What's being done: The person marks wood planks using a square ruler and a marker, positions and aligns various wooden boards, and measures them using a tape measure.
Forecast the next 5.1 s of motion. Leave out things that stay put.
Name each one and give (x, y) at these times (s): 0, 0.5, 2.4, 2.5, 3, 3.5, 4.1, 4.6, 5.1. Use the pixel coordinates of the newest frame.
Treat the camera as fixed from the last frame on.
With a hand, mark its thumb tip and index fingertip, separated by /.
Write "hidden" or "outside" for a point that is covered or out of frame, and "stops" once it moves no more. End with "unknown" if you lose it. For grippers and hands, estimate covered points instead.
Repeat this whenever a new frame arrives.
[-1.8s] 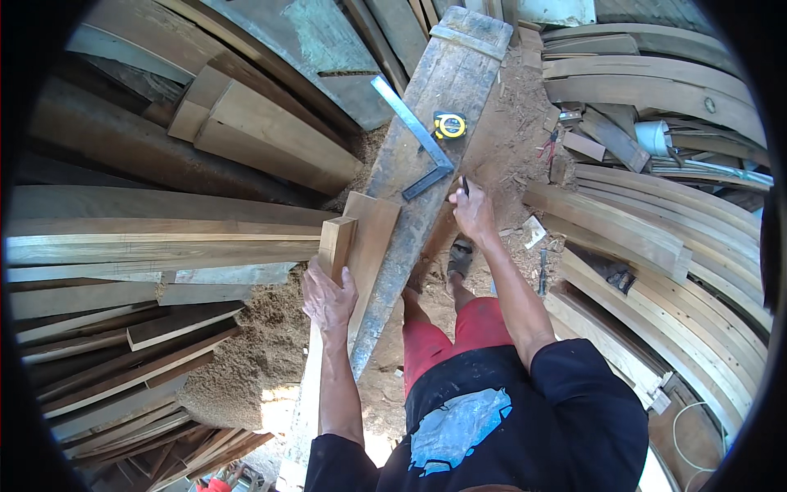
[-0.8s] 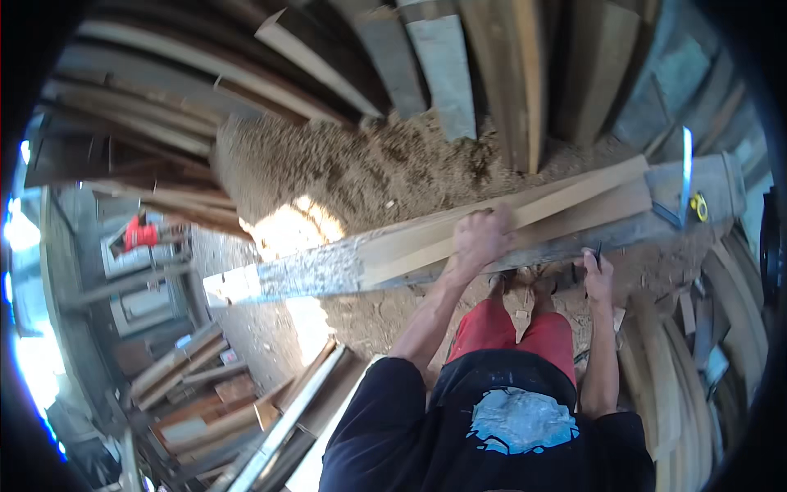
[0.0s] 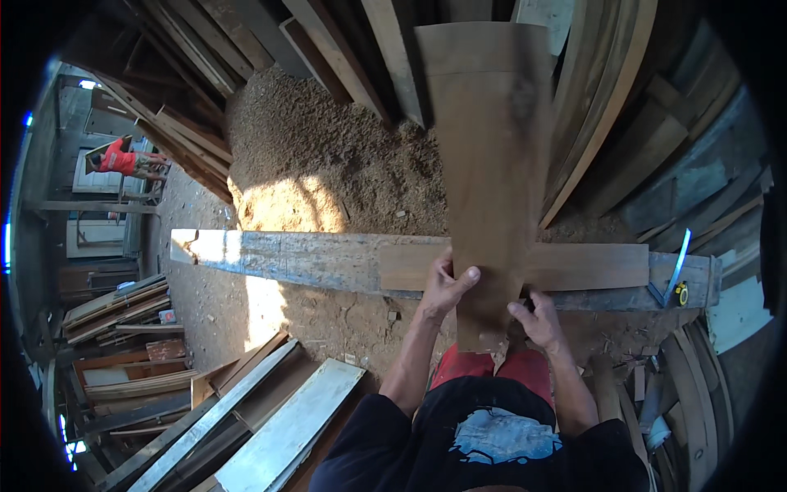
wooden plank with a dark knot: (487, 191) (439, 229) (466, 276) (469, 279) (439, 306) (406, 345) (344, 323) stops
black marker: (526, 301) (569, 323) (604, 322) (606, 325) (580, 333) (565, 344) (439, 328) (537, 331) (533, 322)
left hand: (480, 271)/(480, 249) (463, 270)/(460, 255) (374, 261)/(396, 239) (375, 261)/(398, 239) (382, 264)/(390, 263) (405, 330)/(416, 316) (366, 378)/(385, 370) (439, 343)/(438, 344) (524, 325)/(522, 325)
right hand: (516, 304)/(521, 293) (553, 326)/(565, 323) (585, 327)/(591, 311) (585, 331)/(592, 314) (574, 347)/(576, 325) (555, 344)/(554, 344) (439, 338)/(445, 322) (529, 335)/(533, 330) (531, 324)/(520, 320)

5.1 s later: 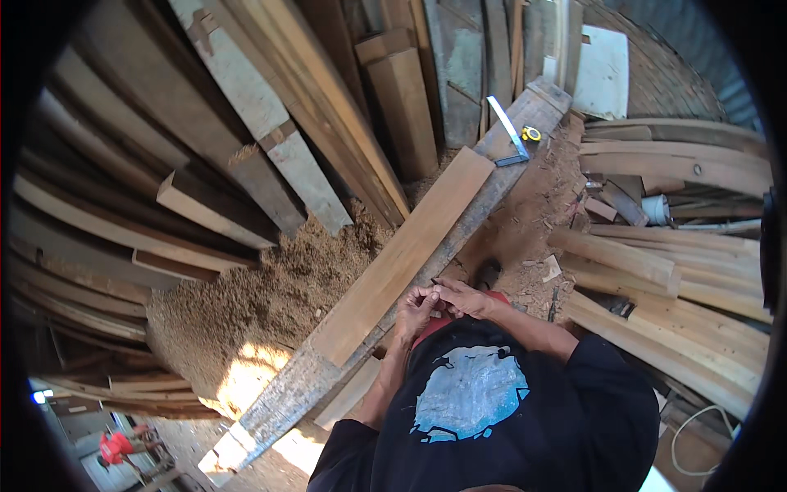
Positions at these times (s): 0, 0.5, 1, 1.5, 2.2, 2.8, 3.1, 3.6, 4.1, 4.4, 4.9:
light brown grained wooden plank: (612, 256) (612, 256) (612, 256) (612, 256) (613, 262) (614, 259) (607, 249) (585, 247) (524, 252) (516, 253) (509, 262)
black marker: (438, 284) (477, 269) (502, 274) (615, 302) (655, 281) (654, 282) (639, 268) (597, 261) (534, 283) (556, 290) (550, 276)
left hand: (436, 293)/(437, 293) (473, 275)/(469, 277) (478, 255)/(475, 262) (428, 248)/(410, 217) (413, 250)/(385, 231) (424, 249)/(392, 230) (430, 250)/(397, 226) (526, 252)/(511, 235) (516, 260)/(509, 259) (498, 274)/(491, 263) (404, 309)/(411, 291)
right hand: (435, 288)/(431, 293) (477, 269)/(467, 279) (504, 277)/(492, 276) (612, 296)/(607, 303) (651, 281)/(657, 289) (648, 273)/(644, 282) (632, 261)/(630, 274) (596, 262)/(599, 273) (532, 286)/(532, 288) (549, 284)/(542, 296) (569, 246)/(556, 243)

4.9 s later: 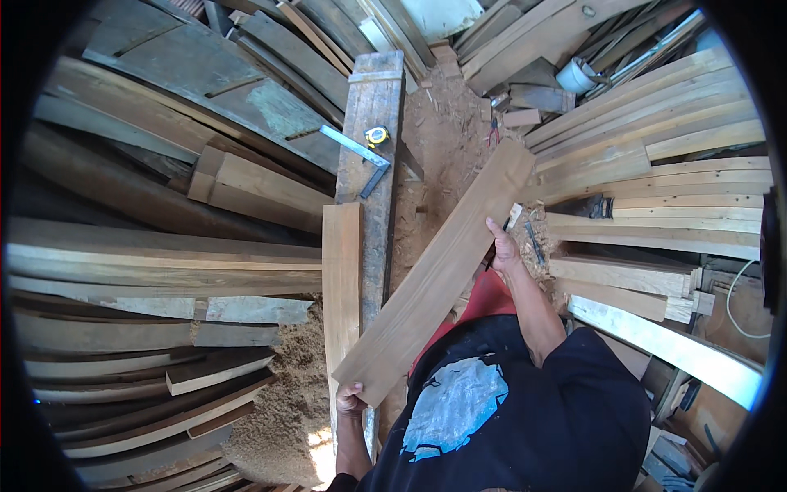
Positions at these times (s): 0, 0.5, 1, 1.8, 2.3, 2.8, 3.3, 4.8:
light brown grained wooden plank: (440, 271) (452, 225) (441, 224) (406, 290) (388, 285) (377, 198) (308, 186) (407, 145)
black marker: (489, 258) (511, 243) (509, 252) (505, 263) (456, 221) (418, 193) (373, 161) hidden
left hand: (359, 387)/(362, 361) (316, 348)/(332, 334) (305, 351)/(320, 333) (281, 371)/(283, 346) (334, 443)/(313, 421) (373, 322)/(335, 307) (293, 259)/(260, 268) unknown
right hand: (490, 218)/(479, 217) (488, 239)/(485, 226) (489, 232)/(488, 213) (502, 216)/(500, 223) (439, 178)/(430, 179) (384, 102)/(396, 108) (345, 152)/(345, 169) (392, 151)/(368, 161)

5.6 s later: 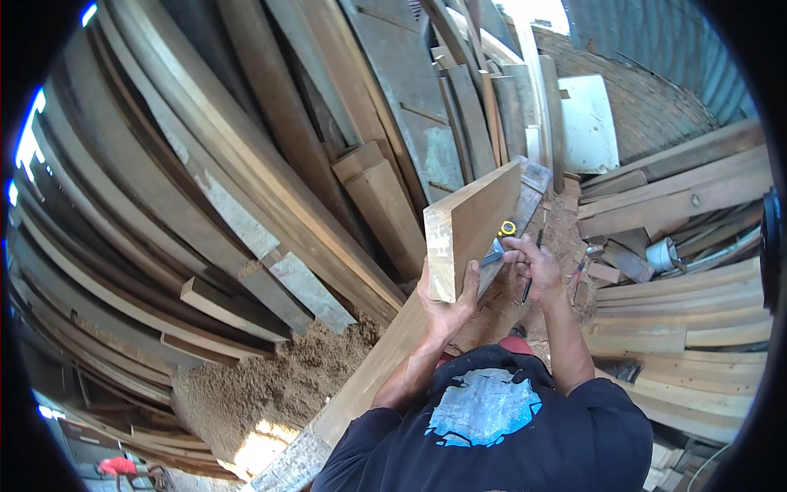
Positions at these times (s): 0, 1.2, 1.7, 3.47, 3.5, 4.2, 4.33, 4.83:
light brown grained wooden plank: (473, 221) (503, 244) (505, 267) (460, 295) (462, 297) (481, 274) (486, 273) (477, 287)
black marker: (534, 261) (552, 244) hidden hidden hidden (555, 214) (548, 214) (526, 216)
left hand: (474, 264)/(452, 247) (469, 308)/(469, 260) (485, 321)/(474, 275) unknown
right hand: (525, 235)/(506, 241) (553, 198)/(538, 215) (533, 198)/(527, 206) (493, 347)/(474, 310) (494, 348)/(475, 310) (542, 255)/(511, 183) (544, 244)/(511, 189) (515, 213)/(500, 189)

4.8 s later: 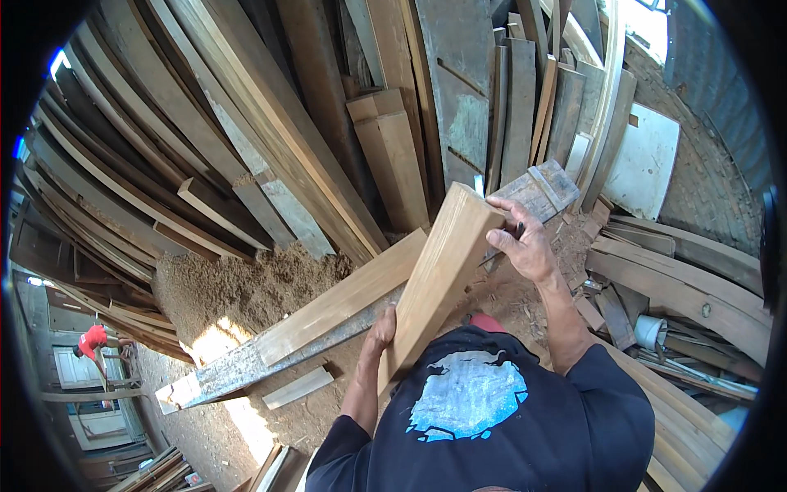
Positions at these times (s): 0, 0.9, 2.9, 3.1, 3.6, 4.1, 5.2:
smooth reddish-brown wooden plank: (347, 296) (347, 296) (347, 296) (349, 303) (352, 305) (341, 305) (364, 311)
light brown grained wooden plank: (439, 280) (431, 340) (331, 338) (340, 335) (345, 332) (341, 329) (356, 324)
black marker: (507, 244) (470, 296) (381, 291) (356, 269) (358, 282) (359, 286) hidden
left hand: (397, 305)/(400, 308) (450, 307)/(447, 313) (297, 349)/(303, 348) (298, 349)/(302, 348) (313, 342)/(320, 340) (301, 336)/(312, 334) (278, 346)/(270, 346)
right hand: (493, 236)/(495, 200) (456, 334)/(449, 325) (369, 317)/(367, 306) (355, 279)/(360, 270) (355, 291)/(358, 281) (352, 290)/(359, 287) (444, 244)/(454, 243)

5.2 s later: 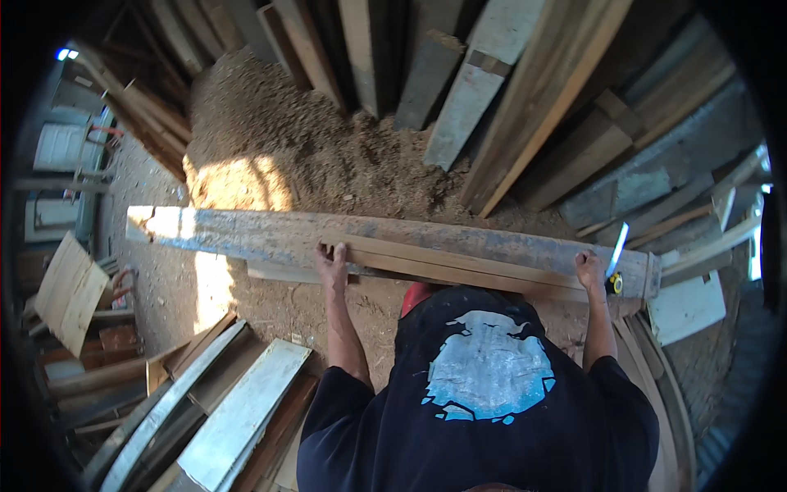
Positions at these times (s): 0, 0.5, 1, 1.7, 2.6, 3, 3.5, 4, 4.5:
smooth reddish-brown wooden plank: (465, 261) (480, 268) (468, 264) (476, 266) (457, 261) (436, 257) (433, 254) (445, 249) (449, 242)
light brown grained wooden plank: (461, 276) (478, 281) (466, 276) (475, 277) (457, 272) (432, 270) (429, 268) (440, 260) (445, 255)
black marker: hidden (596, 301) (581, 291) (568, 318) (562, 315) (559, 314) (565, 308) hidden hidden
left hand: (340, 245)/(324, 238) (350, 248)/(324, 224) (441, 282)/(469, 271) (440, 279)/(472, 270) (448, 281)/(465, 258) (318, 253)/(282, 251) (299, 253)/(299, 245) (361, 240)/(336, 256) (383, 244)/(365, 260)
right hand: (576, 256)/(578, 259) (588, 290)/(589, 290) (578, 290)/(578, 287) (572, 296)/(576, 286) (562, 283)/(559, 285) (567, 275)/(566, 291) (572, 272)/(570, 288) (599, 267)/(595, 277) (608, 257)/(606, 266)

